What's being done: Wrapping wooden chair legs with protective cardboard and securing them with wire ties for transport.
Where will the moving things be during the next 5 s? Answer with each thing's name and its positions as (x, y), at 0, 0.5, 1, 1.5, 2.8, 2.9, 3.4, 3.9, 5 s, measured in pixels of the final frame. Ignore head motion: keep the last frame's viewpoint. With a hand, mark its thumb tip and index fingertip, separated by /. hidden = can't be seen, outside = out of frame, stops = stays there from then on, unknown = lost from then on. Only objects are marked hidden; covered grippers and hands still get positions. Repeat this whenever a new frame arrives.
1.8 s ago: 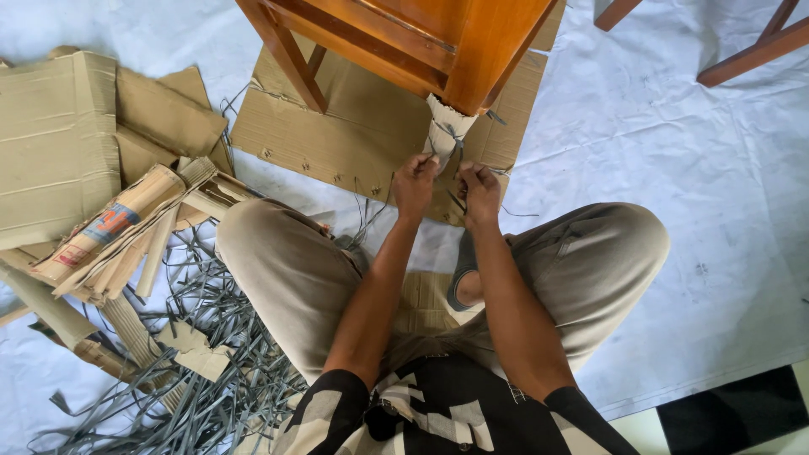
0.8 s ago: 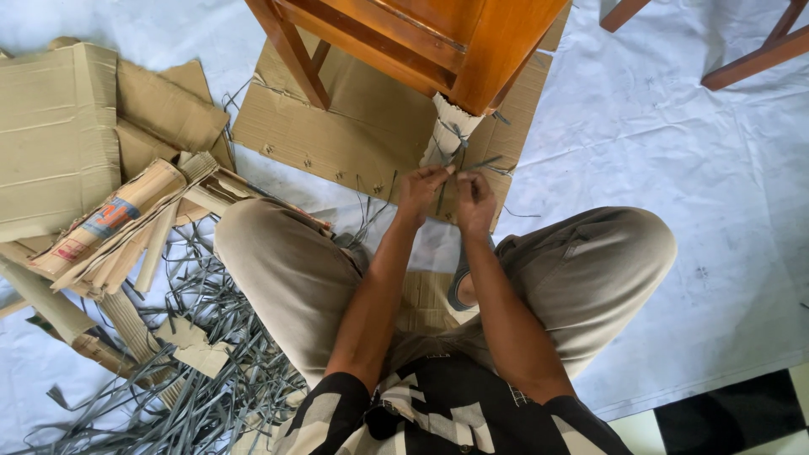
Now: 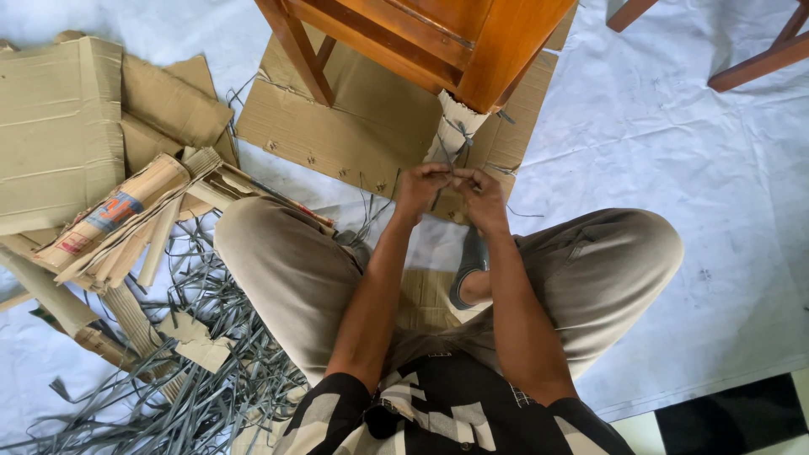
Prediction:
left hand: (453, 177)/(451, 168) (447, 196)/(450, 188) (439, 168)/(440, 165) (434, 157)/(443, 159) (435, 169)/(433, 170) (431, 168)/(430, 168) (436, 170)/(432, 179) (425, 159)/(423, 162) (450, 192)/(449, 200)
right hand: (456, 181)/(456, 172) (457, 169)/(452, 162) (452, 174)/(443, 165) (449, 167)/(447, 169) (483, 152)/(484, 153) (488, 147)/(489, 151) (501, 139)/(489, 141) (502, 132)/(498, 144) (448, 162)/(450, 160)

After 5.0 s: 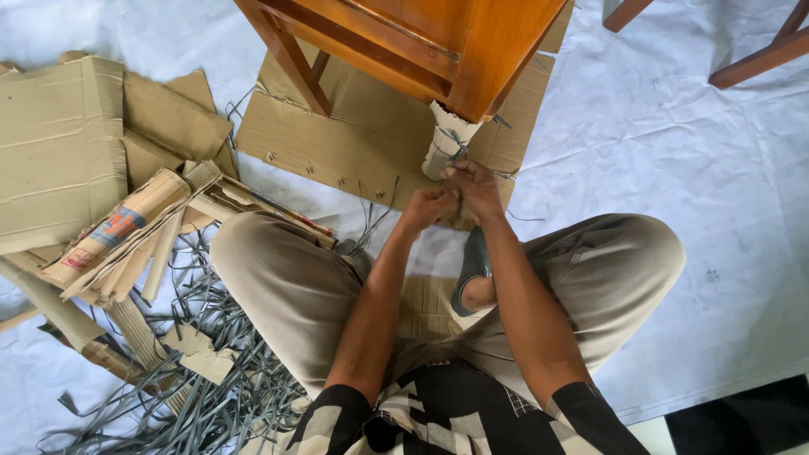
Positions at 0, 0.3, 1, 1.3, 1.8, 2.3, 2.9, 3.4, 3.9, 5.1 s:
left hand: (450, 197)/(449, 205) (448, 181)/(430, 176) (446, 179)/(446, 175) (434, 161)/(440, 165) (449, 165)/(450, 162) (452, 165)/(451, 166) (439, 176)/(446, 160) (444, 171)/(445, 167) (437, 162)/(436, 158) (445, 165)/(447, 154)
right hand: (447, 168)/(450, 165) (446, 169)/(446, 169) (460, 173)/(449, 163) (455, 169)/(451, 164) (455, 170)/(455, 166) (458, 167)/(452, 162) (458, 175)/(449, 165) (456, 173)/(451, 166) (465, 172)/(469, 166) (448, 180)/(453, 183)

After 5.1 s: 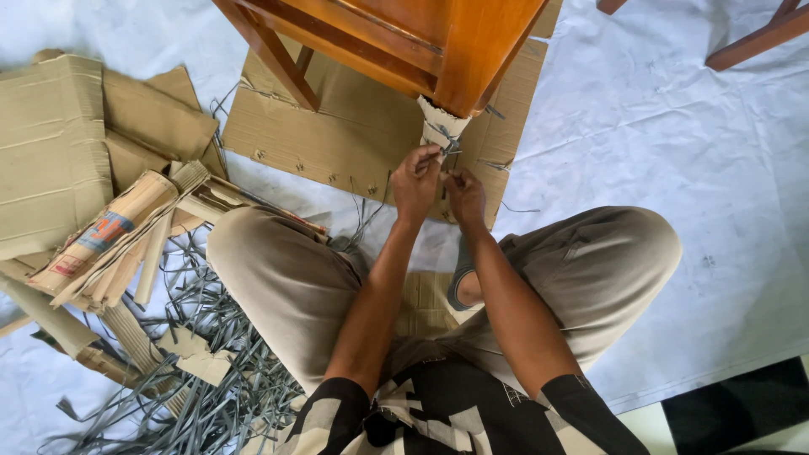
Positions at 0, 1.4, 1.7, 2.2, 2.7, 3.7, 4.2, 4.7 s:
grey plastic tie strip: (372, 216) (372, 228) (370, 223) (385, 215) (430, 224) (453, 179) (447, 168) (445, 165)
left hand: (438, 159)/(439, 148) (371, 255)/(366, 247) (365, 253)/(367, 246) (387, 221)/(385, 217) (426, 204)/(420, 196) (441, 174)/(418, 156) (443, 168)/(420, 116) (438, 172)/(425, 140)
right hand: (441, 174)/(447, 177) (434, 197)/(437, 193) (415, 216)/(420, 214) (393, 211)/(392, 213) (445, 204)/(441, 211) (485, 146)/(481, 153) (457, 155)/(454, 154) (458, 149)/(455, 145)

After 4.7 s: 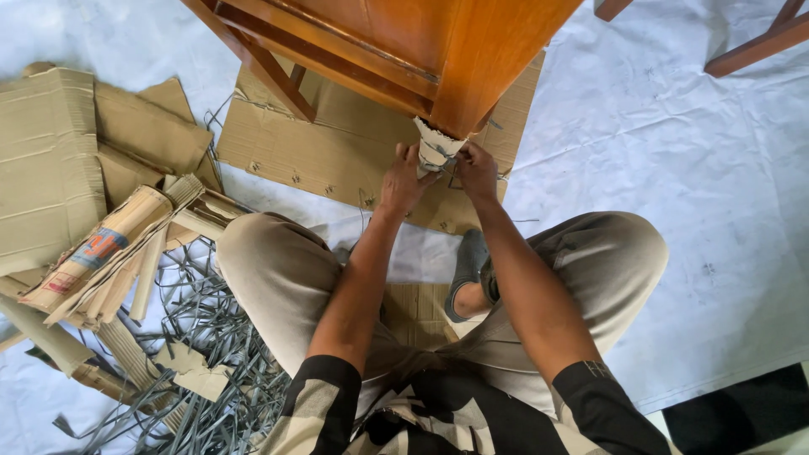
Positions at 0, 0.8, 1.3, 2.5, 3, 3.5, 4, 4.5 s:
grey plastic tie strip: (445, 171) (435, 183) (429, 189) (424, 193) (426, 194) (424, 196) (429, 189) (425, 189)
left hand: (438, 177)/(424, 146) (438, 183)/(432, 182) (424, 192)/(430, 200) (429, 207)/(426, 205) (426, 211)/(424, 203) (420, 204)/(418, 204) (423, 185)/(427, 187) (410, 180)/(427, 190)
right hand: (458, 153)/(455, 150) (438, 199)/(435, 190) (427, 209)/(424, 203) (422, 194)/(425, 188) (429, 198)/(428, 189) (432, 204)/(426, 199) (433, 200)/(429, 196) (428, 197)/(431, 194)

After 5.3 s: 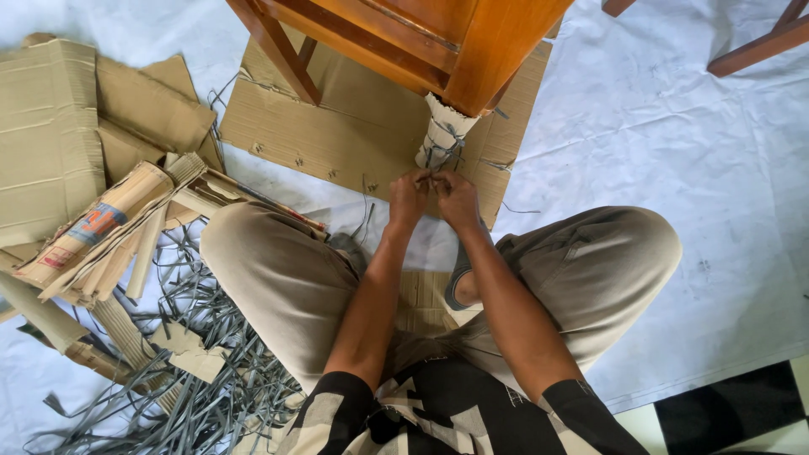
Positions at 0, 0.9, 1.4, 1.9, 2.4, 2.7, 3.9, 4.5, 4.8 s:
grey plastic tie strip: (430, 168) (444, 161) stops
left hand: (429, 182)/(434, 174) (423, 183)/(423, 183) (418, 181)/(420, 183) (421, 187)/(427, 184) (432, 185)/(439, 177) (433, 178)/(438, 171) (437, 165)/(438, 165) (439, 167)/(437, 167) (435, 173)/(438, 168)
right hand: (438, 183)/(432, 178) (470, 163)/(474, 162) (476, 167)/(471, 162) (458, 181)/(454, 171) (453, 175)/(447, 164) (449, 173)/(444, 165) (452, 169)/(454, 170) (449, 174)/(443, 165) (447, 175)/(442, 166)

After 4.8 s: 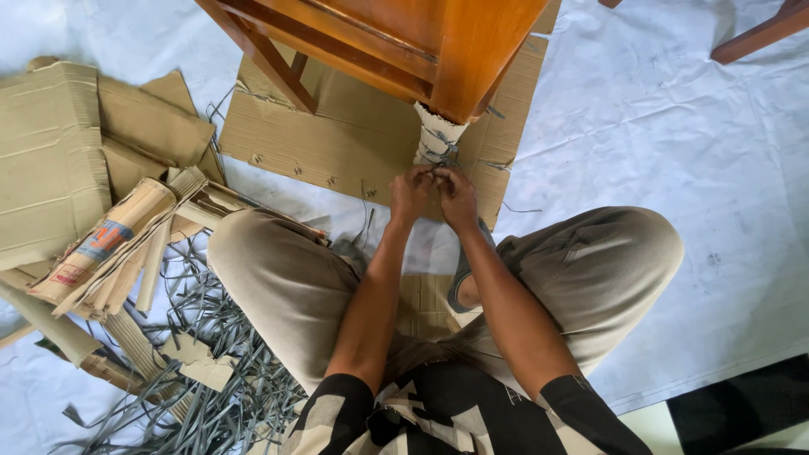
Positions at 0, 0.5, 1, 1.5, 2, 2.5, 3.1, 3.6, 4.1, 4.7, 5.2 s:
thin grey plastic tie strip: (368, 225) (368, 225) (368, 225) (368, 225) (368, 225) (368, 225) (367, 224) (372, 218) (379, 198) (385, 210) (390, 218)
left hand: (428, 178)/(431, 173) (424, 170)/(424, 164) (416, 162)/(416, 158) (423, 164)/(422, 157) (426, 173)/(421, 163) (413, 206)/(410, 202) (377, 242)/(376, 233) (377, 236)/(375, 227) (372, 197)/(367, 186) (375, 201)/(369, 191) (386, 190)/(369, 172)
right hand: (439, 179)/(435, 171) (445, 178)/(443, 172) (451, 177)/(454, 173) (445, 183)/(451, 184) (447, 192)/(447, 188) (433, 210)/(437, 208) (408, 229)/(409, 226) (411, 229)/(411, 224) (396, 223)/(396, 212) (403, 217)/(404, 234) (393, 242)/(394, 210)

